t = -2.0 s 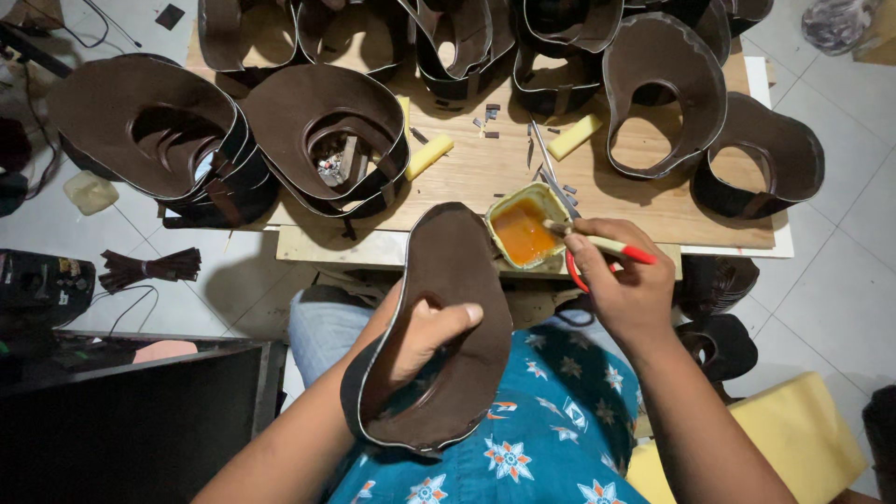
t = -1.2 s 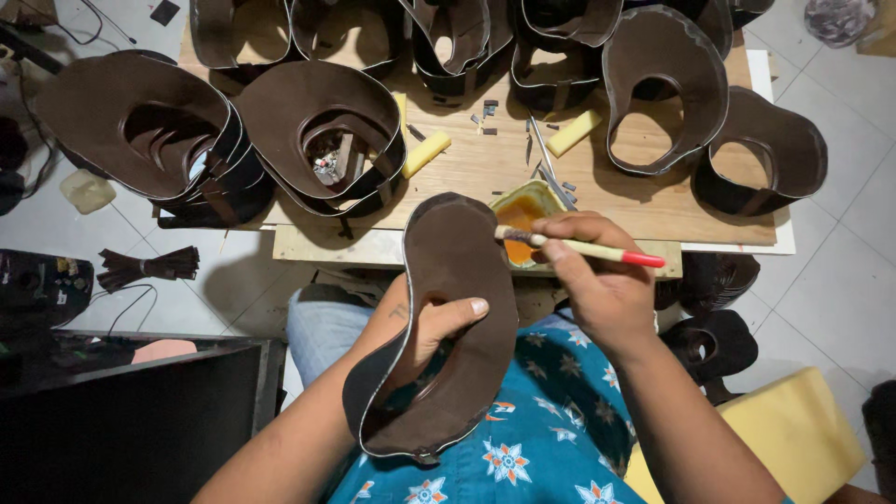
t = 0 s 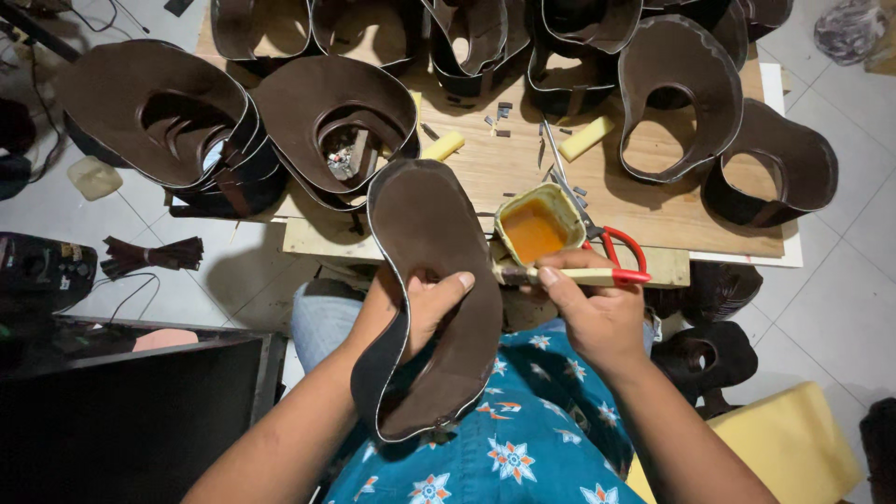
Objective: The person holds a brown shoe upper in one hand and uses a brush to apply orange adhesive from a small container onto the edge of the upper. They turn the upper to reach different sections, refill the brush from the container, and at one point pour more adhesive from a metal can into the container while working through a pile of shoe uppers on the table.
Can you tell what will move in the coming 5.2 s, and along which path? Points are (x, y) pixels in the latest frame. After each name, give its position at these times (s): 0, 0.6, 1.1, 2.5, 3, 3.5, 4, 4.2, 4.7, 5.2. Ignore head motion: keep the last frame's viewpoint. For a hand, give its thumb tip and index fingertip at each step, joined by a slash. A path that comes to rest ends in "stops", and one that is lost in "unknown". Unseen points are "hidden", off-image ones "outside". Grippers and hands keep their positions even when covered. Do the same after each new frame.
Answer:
black and brown shoe upper: (431, 301) (442, 323) (426, 289) (448, 256) (479, 272) (450, 267) (444, 267) (444, 268) (444, 264) (432, 252)
glue brush with red-tipped handle: (574, 276) (593, 249) (585, 226) (594, 256) (601, 267) (584, 268) (576, 296) (570, 300) (582, 264) (638, 215)
left hand: (468, 280)/(471, 266) (477, 299)/(480, 299) (446, 272)/(446, 256) (487, 265)/(463, 267) (455, 253)/(455, 208) (479, 266)/(481, 270) (472, 247)/(471, 254) (471, 243)/(470, 254) (478, 260)/(476, 259) (446, 240)/(437, 202)
right hand: (547, 275)/(541, 264) (567, 255)/(567, 241) (560, 232)/(569, 217) (568, 259)/(564, 239) (577, 268)/(583, 252) (556, 277)/(556, 258) (546, 304)/(547, 293) (542, 309)/(544, 295) (549, 268)/(552, 249) (629, 207)/(622, 208)

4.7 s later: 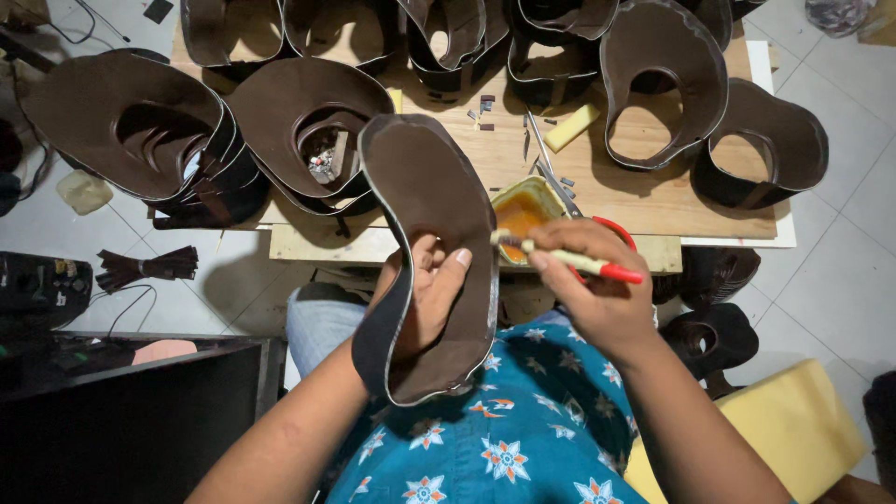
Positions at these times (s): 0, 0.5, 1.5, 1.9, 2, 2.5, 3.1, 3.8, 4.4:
black and brown shoe upper: (431, 263) (417, 253) (465, 246) (558, 169) (583, 116) (453, 34) (426, 107) (806, 13) (784, 39)
glue brush with red-tipped handle: (568, 258) (627, 204) (590, 226) stops
left hand: (465, 258)/(464, 257) (431, 240)/(419, 202) (463, 240)/(459, 237) (438, 245)/(430, 236) (417, 232)/(407, 239) (435, 236)/(416, 243) (429, 237)/(415, 240) (425, 235)/(404, 248) (421, 240)/(401, 254)
right hand: (537, 262)/(539, 243) (617, 196)/(611, 196) (532, 335)/(515, 264) (596, 266)/(555, 229) (616, 221)/(577, 195) (515, 137)/(489, 130) (485, 187)/(456, 184) (768, 113)/(746, 118) (723, 94)/(842, 71)

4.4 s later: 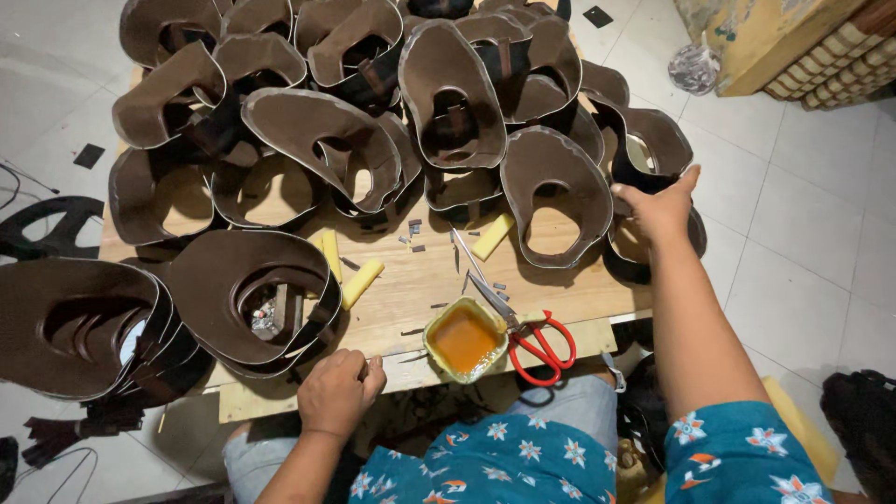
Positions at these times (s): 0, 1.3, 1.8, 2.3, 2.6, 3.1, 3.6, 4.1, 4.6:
black and brown shoe upper: (644, 144) (620, 160) stops
black and brown shoe upper: (252, 297) (252, 297) (264, 286) (305, 383) (405, 437) (385, 444) (390, 432) (348, 401) (344, 397)
glue brush with red-tipped handle: (528, 325) (528, 325) (528, 325) (528, 325) (527, 320) (544, 295) (523, 294) (496, 311) (536, 324)
left hand: (376, 360)/(358, 377) (263, 334)/(232, 332) (309, 349)/(230, 339) (372, 374)/(358, 350) (370, 399)/(379, 353) (374, 402)/(383, 378) (383, 404)/(388, 370) (353, 386)/(360, 368) (385, 374)/(395, 373)
right hand: (613, 185)/(697, 155) (494, 341)/(493, 339) (343, 309)/(318, 298) (419, 458)/(402, 443) (540, 308)/(528, 324) (542, 287)/(527, 300) (506, 308)/(504, 296) (483, 326)/(485, 307) (513, 341)/(510, 329)

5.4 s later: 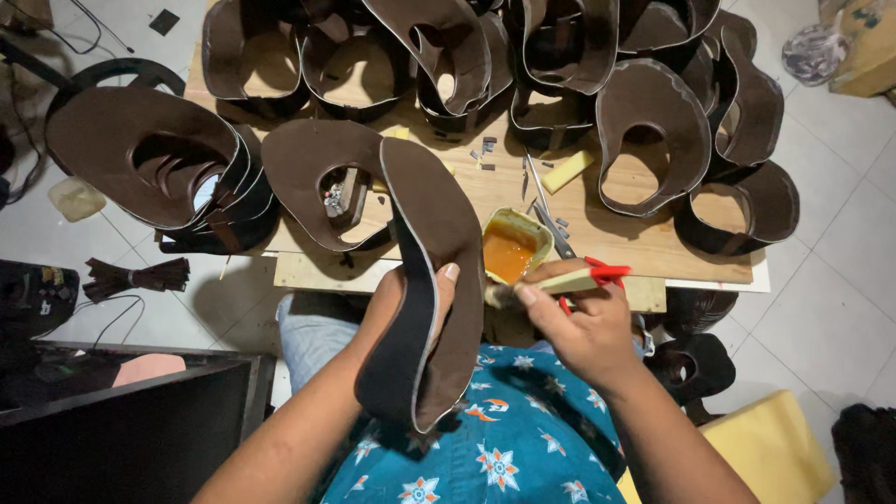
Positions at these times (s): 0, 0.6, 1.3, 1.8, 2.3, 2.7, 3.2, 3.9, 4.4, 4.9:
black and brown shoe upper: (426, 287) (441, 291) (408, 294) (415, 316) (412, 348) (396, 394) (411, 294) (430, 281) (503, 304) (561, 288)
glue brush with red-tipped handle: (560, 284) (556, 276) (558, 290) (538, 305) (557, 287) (532, 243) (590, 266) (546, 252) hidden hidden
left hand: (453, 267)/(458, 289) (464, 269)/(455, 277) (432, 265)/(443, 261) (452, 269)/(460, 252) (451, 292)/(456, 259) (432, 362)/(443, 325) (424, 269)/(421, 238) (448, 281)/(454, 272) (444, 268)/(458, 242) (452, 262)/(464, 229)
right hand: (530, 297)/(531, 279) (523, 281)/(525, 258) (524, 304)/(531, 279) (506, 315)/(510, 295) (527, 288)/(534, 271) (517, 252)/(530, 237) (569, 270)/(570, 263) (513, 259)/(518, 248) (531, 282)/(530, 252) (533, 265)/(532, 245)

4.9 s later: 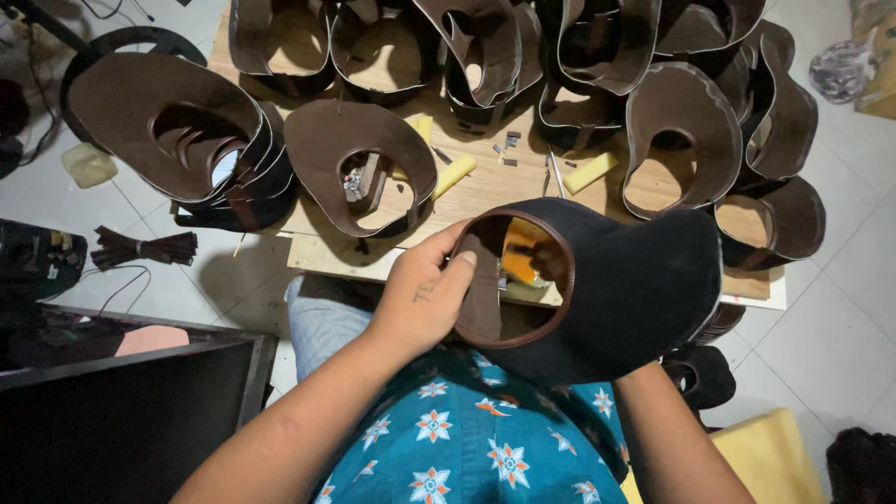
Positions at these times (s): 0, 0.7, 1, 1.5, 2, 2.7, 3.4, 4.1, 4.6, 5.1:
black and brown shoe upper: (581, 290) (605, 286) (608, 294) (599, 303) (573, 307) (488, 260) (446, 278) (451, 281) (454, 290) (438, 309)
glue brush with red-tipped handle: hidden (534, 279) (530, 275) (535, 276) (544, 289) (557, 307) (556, 240) (573, 278) (554, 281) (560, 271)
left hand: (471, 256)/(485, 223) (474, 245)/(480, 206) (477, 247)/(485, 207) (479, 244)/(487, 208) (463, 232)/(464, 193) (444, 231)/(460, 216) (437, 247)/(438, 219) (463, 250)/(447, 209) (459, 244)/(442, 190) (407, 238)/(437, 232)
right hand: (548, 265)/(549, 244) (551, 280)/(561, 253) (550, 284)/(561, 257) (546, 278)/(553, 238) (532, 313)/(526, 287) (518, 315)/(517, 303) (534, 243)/(561, 213) (548, 287)/(545, 274) (526, 292)/(525, 284) (529, 281)/(528, 269)

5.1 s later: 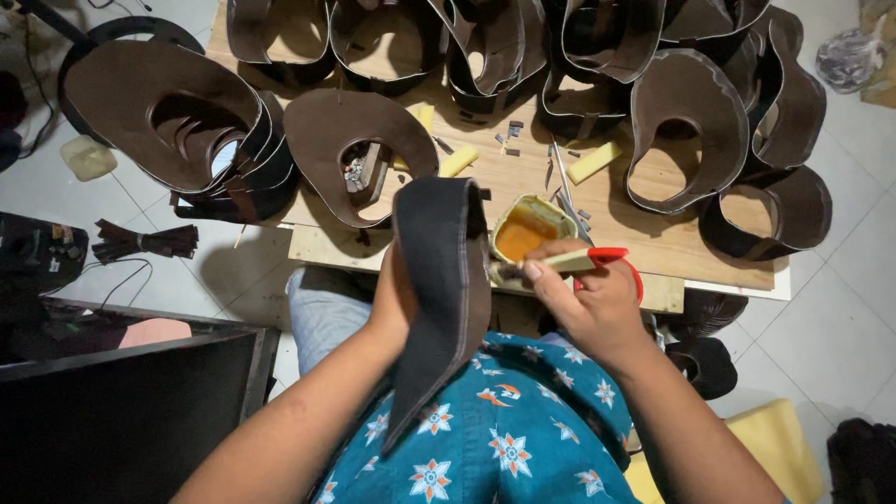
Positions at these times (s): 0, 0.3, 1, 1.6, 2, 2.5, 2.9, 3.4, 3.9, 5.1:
black and brown shoe upper: (440, 301) (440, 300) (443, 291) (428, 286) (429, 281) (419, 273) (451, 302) (407, 299) (418, 292) (418, 368)
glue brush with red-tipped handle: (563, 262) (549, 268) (570, 274) (584, 268) (578, 281) (574, 295) (553, 240) (609, 264) (595, 281) (602, 286)
left hand: (409, 230)/(439, 223) (419, 235)/(436, 212) (466, 294)/(465, 270) (473, 291)/(473, 239) (473, 277)/(479, 244) (468, 269)/(469, 241) (447, 264)/(445, 237) (460, 268)/(472, 283) (475, 267)/(490, 275) (467, 287)/(490, 306)
right hand: (532, 272)/(530, 259) (526, 277)/(524, 269) (542, 284)/(538, 276) (559, 271)/(567, 263) (554, 289)/(552, 271) (547, 301)/(543, 288) (537, 246)/(544, 234) (584, 271)/(587, 262) (564, 287)/(562, 273) (571, 290)/(567, 275)

